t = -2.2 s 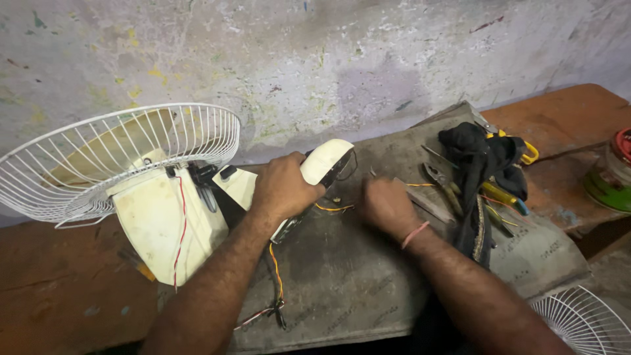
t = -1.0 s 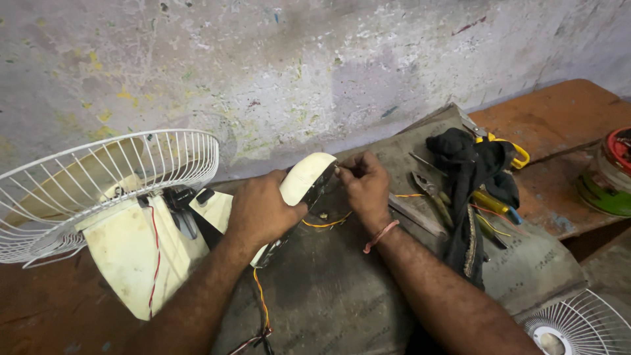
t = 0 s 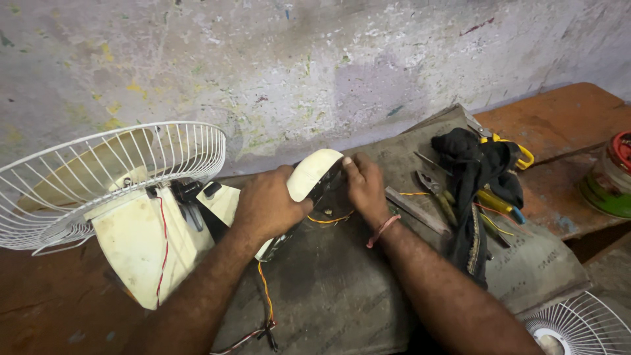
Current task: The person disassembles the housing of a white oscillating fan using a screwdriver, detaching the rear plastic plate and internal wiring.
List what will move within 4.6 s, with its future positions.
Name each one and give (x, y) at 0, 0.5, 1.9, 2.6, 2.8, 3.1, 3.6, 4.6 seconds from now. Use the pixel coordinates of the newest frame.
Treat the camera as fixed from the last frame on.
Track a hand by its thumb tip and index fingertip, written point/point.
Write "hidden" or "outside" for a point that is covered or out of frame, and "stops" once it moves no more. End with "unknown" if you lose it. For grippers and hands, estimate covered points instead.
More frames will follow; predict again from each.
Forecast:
left hand: (307, 204)/(293, 179) (308, 205)/(289, 179) (343, 171)/(321, 158) stops

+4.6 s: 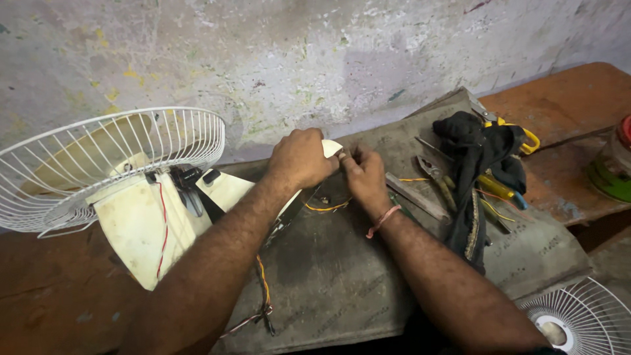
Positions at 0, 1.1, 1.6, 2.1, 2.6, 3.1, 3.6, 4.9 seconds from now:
white oscillating fan: (172, 194) (173, 201) (167, 204) stops
left hand: (335, 161)/(317, 148) (298, 214)/(285, 176) (292, 207)/(279, 170) (292, 206)/(279, 169) (290, 204)/(278, 173) (294, 208)/(280, 176) (295, 196)/(276, 171) (292, 199)/(276, 175)
right hand: (343, 154)/(347, 161) (350, 211)/(349, 206) (357, 211)/(351, 200) (331, 225)/(328, 209) (308, 247)/(311, 192) (309, 241)/(314, 193) (311, 242)/(314, 190) (322, 186)/(330, 182)

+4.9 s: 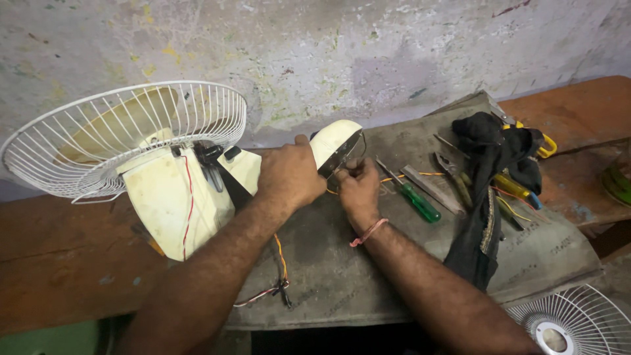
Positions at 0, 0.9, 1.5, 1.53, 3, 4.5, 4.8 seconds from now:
white oscillating fan: (195, 170) (193, 171) (194, 171) (193, 172) (184, 185) (168, 185) (168, 184)
left hand: (313, 177)/(299, 152) (314, 178)/(297, 152) (312, 174)/(296, 150) (312, 174)/(296, 150) (281, 149)/(256, 122) (287, 158)/(263, 131) (290, 160)/(264, 131)
right hand: (339, 169)/(348, 165) (334, 170)/(343, 167) (335, 193)/(344, 190) (335, 195)/(343, 191) (316, 197)/(325, 190) (295, 194)/(305, 189) (296, 198)/(303, 193)

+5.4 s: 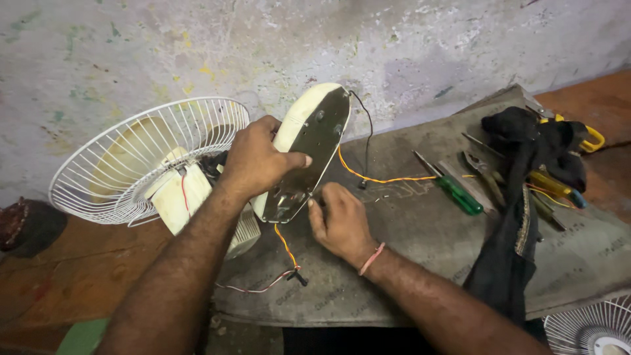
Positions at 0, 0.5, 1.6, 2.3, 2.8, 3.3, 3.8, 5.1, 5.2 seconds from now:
right hand: (313, 203)/(322, 199) (310, 203)/(321, 201) (381, 200)/(379, 192) (344, 157)/(343, 154) (341, 156)/(344, 153) (338, 155)/(350, 162) stops

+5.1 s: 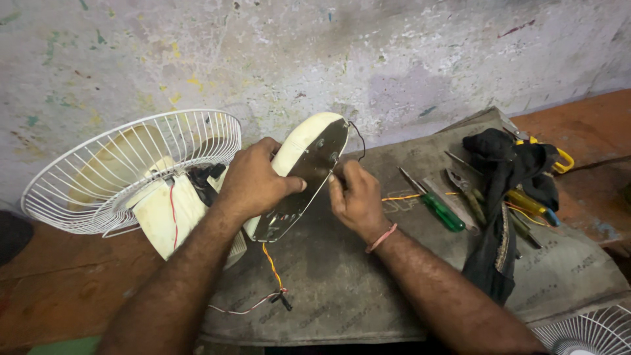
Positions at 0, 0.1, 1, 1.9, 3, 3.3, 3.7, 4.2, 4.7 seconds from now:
right hand: (331, 176)/(342, 175) (331, 173)/(343, 175) (331, 170)/(342, 178) (331, 173)/(342, 175) (366, 217)/(364, 208) (354, 218)/(352, 212) (313, 246)/(318, 244) (290, 246)/(294, 241) (285, 245)/(289, 240)

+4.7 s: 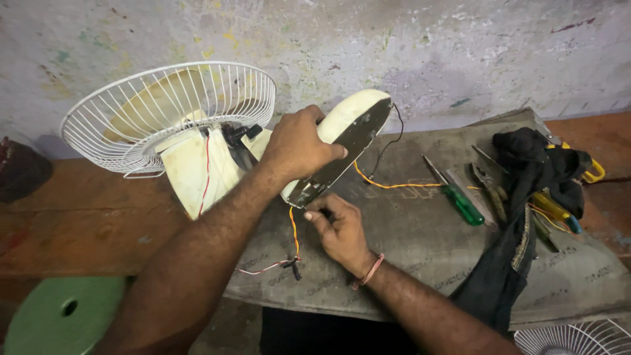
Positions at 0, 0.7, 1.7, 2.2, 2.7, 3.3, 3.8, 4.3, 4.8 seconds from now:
green-handled screwdriver: (455, 193) (455, 193) (455, 193) (455, 193) (455, 193) (446, 183) (477, 159) (468, 154) (459, 151)
right hand: (310, 214)/(313, 209) (306, 214)/(314, 211) (303, 210)/(312, 211) (305, 212)/(314, 212) (306, 214)/(313, 211) (455, 189)/(459, 182) (472, 164)/(479, 157) (460, 192)/(463, 187) (463, 171)/(454, 151)

